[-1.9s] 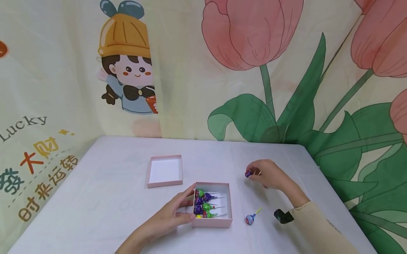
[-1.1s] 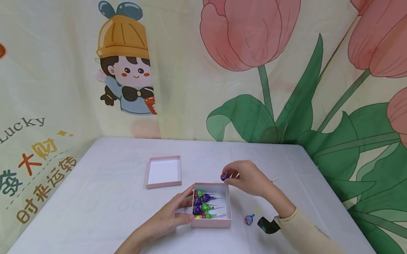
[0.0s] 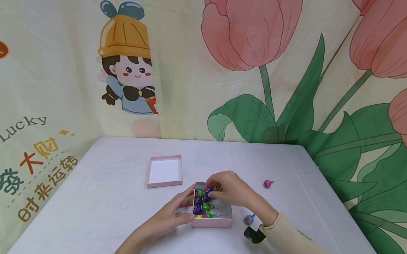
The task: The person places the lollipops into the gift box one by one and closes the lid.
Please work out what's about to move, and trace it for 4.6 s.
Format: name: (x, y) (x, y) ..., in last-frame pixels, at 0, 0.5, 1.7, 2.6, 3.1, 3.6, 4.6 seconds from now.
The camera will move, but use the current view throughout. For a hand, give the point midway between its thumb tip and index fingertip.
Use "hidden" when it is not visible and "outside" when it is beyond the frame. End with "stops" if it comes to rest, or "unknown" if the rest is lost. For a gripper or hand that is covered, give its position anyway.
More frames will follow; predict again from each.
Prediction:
right hand: (196, 190) (196, 196) (198, 198) (215, 181) (242, 175) (251, 178) (254, 183)

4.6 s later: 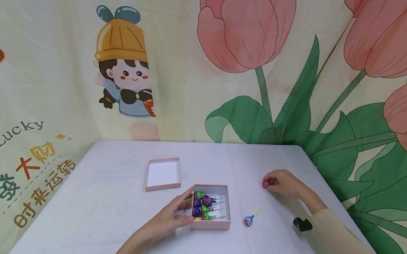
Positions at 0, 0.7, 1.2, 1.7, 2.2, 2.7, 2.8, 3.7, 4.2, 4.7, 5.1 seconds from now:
pink lollipop: (265, 184) (262, 184) (251, 182) (238, 182) (225, 185) (212, 190) (211, 192) (207, 203) (207, 208) stops
right hand: (252, 184) (249, 185) (239, 184) (226, 185) (213, 186) (201, 191) (200, 193) (195, 203) (194, 206) (195, 209) (196, 209)

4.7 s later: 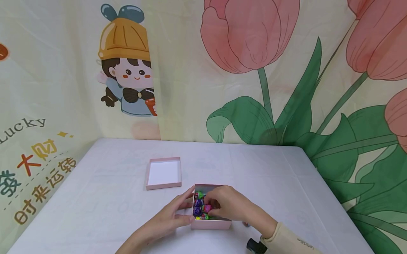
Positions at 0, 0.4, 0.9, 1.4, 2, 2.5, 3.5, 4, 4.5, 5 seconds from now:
blue lollipop with yellow stick: (246, 224) (246, 224) (246, 224) (246, 224) (246, 224) (249, 220) (248, 221) (238, 210) (232, 203) (217, 199)
right hand: (196, 208) (197, 209) (201, 204) (219, 198) (230, 211) (234, 220) (233, 220) (224, 210) (219, 203) (204, 199)

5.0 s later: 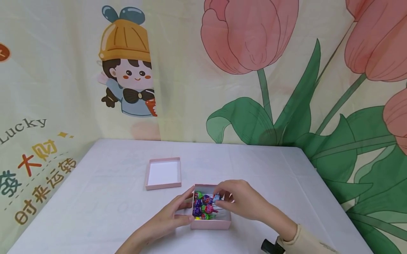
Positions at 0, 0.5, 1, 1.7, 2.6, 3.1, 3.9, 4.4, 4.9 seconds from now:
blue lollipop with yellow stick: (217, 198) (211, 201) (210, 207) (209, 210) (208, 213) (207, 215) stops
right hand: (204, 199) (198, 201) (198, 207) (197, 210) (195, 213) (196, 214) (196, 215) (199, 203) (197, 180)

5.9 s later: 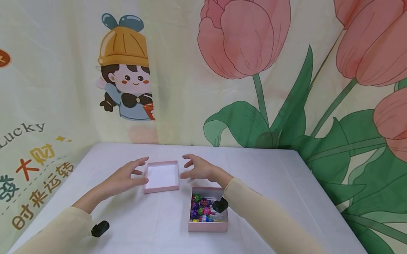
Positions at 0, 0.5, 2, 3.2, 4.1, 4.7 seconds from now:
pink gift box lid: (162, 176) (161, 176) (175, 167) (202, 165) (205, 168) (206, 168)
left hand: (141, 167) (140, 172) (152, 169) (174, 160) (178, 158) (179, 157)
right hand: (171, 165) (169, 170) (181, 166) (207, 161) (210, 156) (210, 156)

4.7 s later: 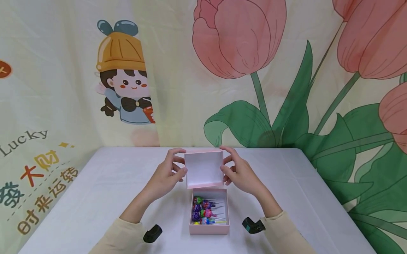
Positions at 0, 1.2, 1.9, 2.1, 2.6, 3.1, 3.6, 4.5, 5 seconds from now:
left hand: (178, 159) (178, 160) (181, 162) (182, 163) (181, 165) (182, 165) (182, 165) (183, 170) (184, 174)
right hand: (209, 157) (211, 157) (211, 159) (211, 162) (212, 164) (212, 167) (212, 166) (214, 172) (215, 176)

